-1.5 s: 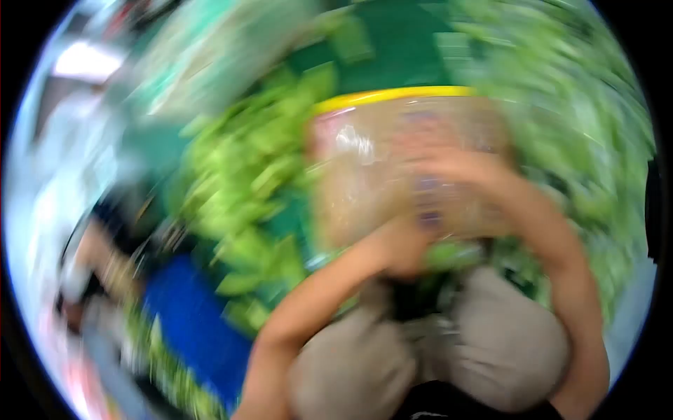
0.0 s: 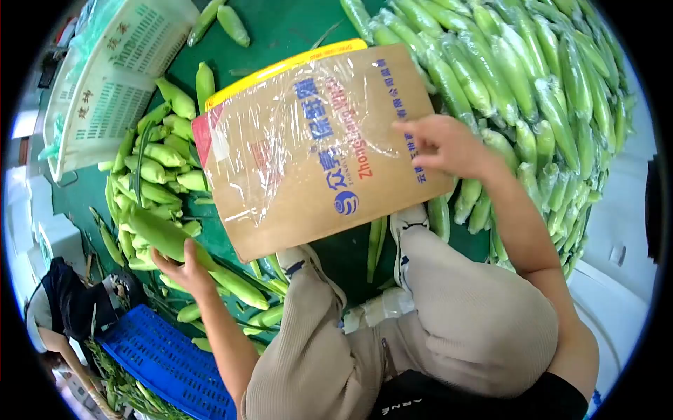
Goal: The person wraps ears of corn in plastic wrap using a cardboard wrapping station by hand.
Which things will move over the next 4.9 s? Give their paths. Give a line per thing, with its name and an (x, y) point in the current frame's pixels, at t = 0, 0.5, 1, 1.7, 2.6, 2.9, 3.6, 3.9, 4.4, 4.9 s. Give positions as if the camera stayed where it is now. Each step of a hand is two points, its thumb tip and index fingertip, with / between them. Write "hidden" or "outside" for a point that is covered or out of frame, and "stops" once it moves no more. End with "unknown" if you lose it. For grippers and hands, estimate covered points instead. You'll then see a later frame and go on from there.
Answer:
green ear of corn: (168, 237) (318, 120) (283, 118) (280, 93) (363, 309) (303, 264) hidden hidden hidden hidden
green ear of corn: hidden (165, 258) (165, 258) (165, 258) (165, 258) (164, 258) (162, 259) (147, 225) (319, 123) (281, 118)
clear plastic wrap: (289, 142) (330, 107) (273, 121) (293, 87) (288, 148) (297, 139) (297, 139) (297, 139) (315, 113) (276, 128)
left hand: (192, 239)/(163, 238) (300, 146)/(304, 101) (232, 186)/(229, 178) (265, 89)/(257, 61) (346, 331)/(356, 292) (241, 241)/(233, 207) (176, 247)/(174, 258) (175, 237)/(150, 224) (292, 154)/(304, 104) (239, 193)/(228, 183)
right hand: (420, 159)/(397, 120) (391, 113)/(388, 95) (327, 139)/(318, 96) (310, 116)/(299, 77) (323, 179)/(295, 136) (347, 295)/(320, 246) (521, 54)/(511, 40) (416, 157)/(393, 119) (380, 112)/(377, 94) (330, 135)/(323, 96)

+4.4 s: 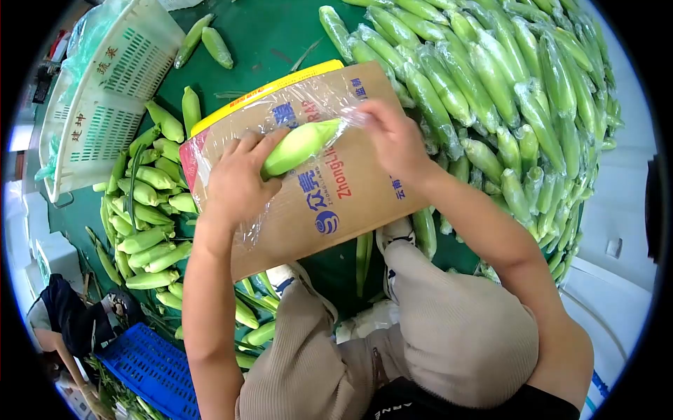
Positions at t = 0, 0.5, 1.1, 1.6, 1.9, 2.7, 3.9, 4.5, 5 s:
green ear of corn: (292, 150) (259, 147) (252, 152) (305, 147) (344, 260) (310, 237) hidden hidden hidden
green ear of corn: hidden hidden hidden hidden hidden hidden (284, 148) (265, 150) (296, 200)
clear plastic wrap: (294, 136) (258, 152) (265, 127) (256, 138) (273, 180) (296, 159) (289, 147) (265, 154) (285, 144)
thin corn leaf: hidden hidden hidden hidden hidden hidden hidden (222, 147) (262, 130)
left hand: (272, 179)/(280, 130) (226, 216)/(215, 207) (236, 117)/(219, 103) (283, 173)/(279, 147) (318, 284)/(319, 256) (291, 245)/(276, 217) (272, 175)/(260, 137) (245, 225)/(219, 196) (278, 218)/(268, 207)
right hand: (354, 133)/(349, 116) (308, 158)/(299, 121) (291, 165)/(276, 121) (282, 128)/(267, 115) (290, 170)/(264, 152) (332, 271)/(305, 246) (369, 158)/(353, 150) (304, 157)/(291, 118) (326, 206)/(308, 173)

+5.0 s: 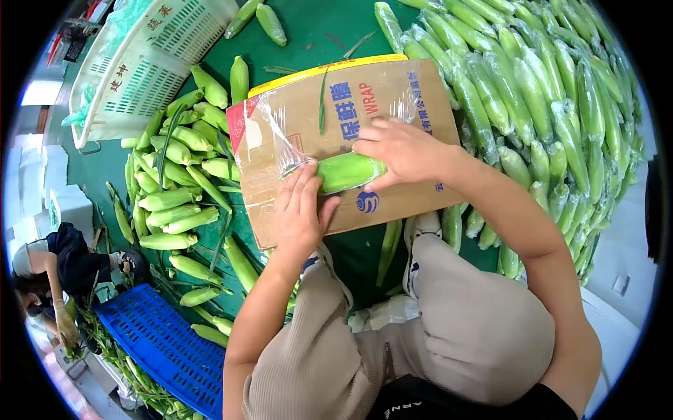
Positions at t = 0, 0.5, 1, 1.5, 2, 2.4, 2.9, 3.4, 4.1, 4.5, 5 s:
green ear of corn: (345, 172) (356, 124) (349, 116) (307, 101) (386, 203) (371, 282) (354, 242) hidden hidden hidden hidden
green ear of corn: hidden hidden hidden (205, 218) hidden hidden hidden (231, 249) (339, 132) (355, 128) (354, 120)
clear plastic wrap: (336, 121) (335, 107) (333, 102) (312, 97) (322, 151) (329, 132) (329, 132) (329, 132) (335, 115) (338, 102) (334, 107)
thin corn leaf: (323, 100) (325, 83) hidden hidden hidden hidden hidden hidden hidden hidden hidden
left hand: (324, 187)/(316, 175) (322, 130)/(312, 132) (317, 111)/(309, 109) (328, 123)/(336, 89) (358, 228)/(358, 198) (349, 290)/(364, 258) (369, 202)/(366, 187) (235, 269)/(220, 252) (302, 170)/(303, 120) (331, 153)/(340, 112) (339, 146)/(329, 107)
right hand: (372, 183)/(360, 148) (331, 75)/(322, 59) (358, 54)/(364, 18) (339, 118)/(329, 86) (325, 143)/(298, 123) (378, 301)/(350, 259) (384, 277)/(350, 242) (593, 68)/(573, 53) (417, 158)/(412, 155) (385, 110)/(384, 102) (369, 149)/(375, 97)

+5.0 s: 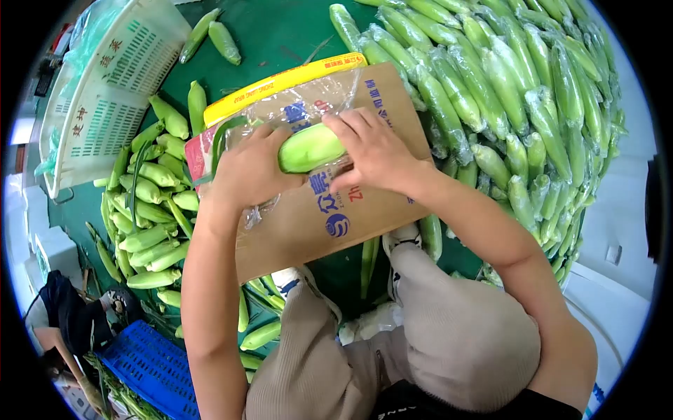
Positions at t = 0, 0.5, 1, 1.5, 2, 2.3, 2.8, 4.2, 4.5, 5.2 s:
green ear of corn: (309, 149) (278, 166) (272, 161) (269, 157) (298, 212) (292, 185) (247, 145) (251, 334) (345, 372) hidden
clear plastic wrap: (294, 124) (283, 137) (279, 138) (288, 143) (295, 151) (288, 133) (283, 116) (297, 130) stops
left hand: (299, 176)/(284, 134) (211, 159)/(223, 124) (213, 204)/(209, 188) (244, 218)/(233, 199) (233, 238)/(234, 231) (281, 184)/(259, 147) (282, 164)/(285, 121) (110, 419)/(99, 395) outside/(281, 396) (291, 338)/(314, 310)
right hand: (331, 173)/(331, 117) (324, 167)/(307, 129) (325, 163)/(309, 123) (331, 161)/(323, 116) (357, 212)/(335, 173) (324, 185)/(299, 146) (294, 166)/(291, 122) (358, 400)/(296, 347) (406, 388)/(364, 361) (632, 126)/(626, 124)

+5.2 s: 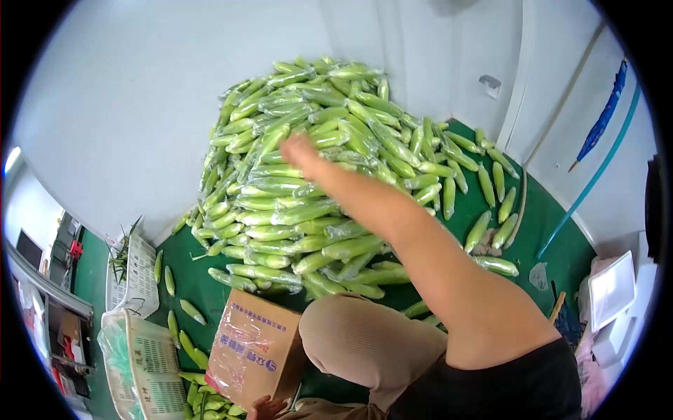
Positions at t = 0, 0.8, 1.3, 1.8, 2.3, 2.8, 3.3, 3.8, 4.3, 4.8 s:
green ear of corn: hidden hidden outside outside outside (215, 365) (237, 343) (234, 358) (254, 347) (244, 342)
right hand: (276, 145)/(280, 147) (278, 92)/(262, 78) (143, 204)/(132, 198) (226, 348)/(226, 348) (219, 360)/(217, 354) (281, 331)/(265, 332) (251, 315)/(245, 316) (242, 348)/(227, 338) (250, 344)/(242, 331) (240, 350)/(220, 336)

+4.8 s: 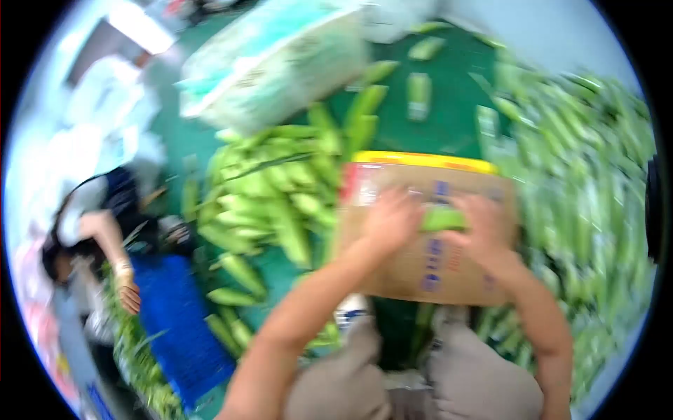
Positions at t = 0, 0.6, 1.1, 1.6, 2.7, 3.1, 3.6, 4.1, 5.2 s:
green ear of corn: (440, 218) (444, 208) (452, 260) (406, 336) (435, 300) (553, 237) hidden hidden hidden
green ear of corn: (291, 233) (291, 233) (291, 233) (291, 233) (291, 233) (291, 233) (306, 231) (408, 202) (430, 198)
clear plastic wrap: (426, 194) (411, 186) (406, 205) (412, 210) (412, 210) (412, 210) (412, 210) (425, 210) (400, 205)
left hand: (419, 217)/(417, 205) (425, 221)/(436, 195) (417, 284)/(419, 266) (401, 347)/(419, 321) (417, 230)/(419, 253) (434, 259)/(432, 237) (322, 254)/(303, 253) (382, 231)/(384, 195) (360, 222)/(361, 210)
right hand: (443, 239)/(456, 198) (457, 232)/(454, 205) (438, 221)/(429, 187) (415, 360)/(405, 324) (401, 313)/(401, 289) (540, 251)/(541, 234) (587, 215)/(592, 206) (489, 252)/(483, 228) (442, 225)/(455, 195)

